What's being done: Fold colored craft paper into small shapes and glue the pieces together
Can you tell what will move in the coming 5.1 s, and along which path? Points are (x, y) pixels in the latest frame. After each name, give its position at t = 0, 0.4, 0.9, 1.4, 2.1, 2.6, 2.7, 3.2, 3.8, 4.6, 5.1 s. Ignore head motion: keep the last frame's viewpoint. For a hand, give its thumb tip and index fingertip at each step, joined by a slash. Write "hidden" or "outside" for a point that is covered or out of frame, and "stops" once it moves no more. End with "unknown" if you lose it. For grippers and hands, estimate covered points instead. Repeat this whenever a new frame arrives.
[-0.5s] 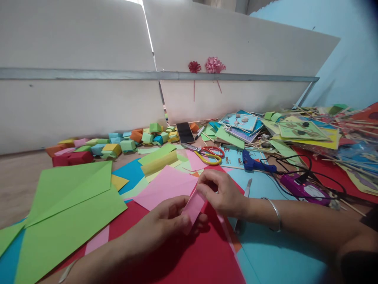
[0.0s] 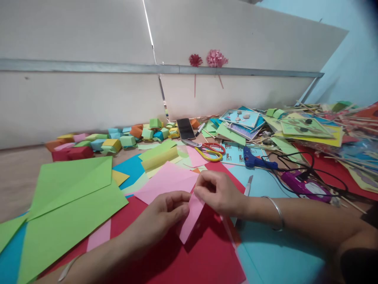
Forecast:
small folded pink paper: (191, 216) (195, 204) (195, 202) (195, 203) (192, 210) (191, 207) (192, 205) (185, 191) (186, 196) (179, 197) (181, 199)
left hand: (199, 209)/(199, 212) (196, 209)/(203, 209) (197, 214)/(201, 219) (201, 216)/(203, 226) (202, 210)/(199, 231) (200, 207)/(198, 230) (198, 206)/(197, 228) (189, 192)/(192, 209) (188, 191)/(193, 205) (188, 198)/(187, 194) (184, 200)/(174, 202)
right hand: (198, 190)/(201, 194) (200, 180)/(204, 183) (199, 180)/(203, 183) (198, 180)/(203, 183) (194, 189)/(196, 188) (188, 190)/(195, 193) (188, 188)/(199, 189) (187, 191)/(191, 189) (197, 194)/(201, 195) (191, 210)/(177, 211) (194, 213)/(190, 218)

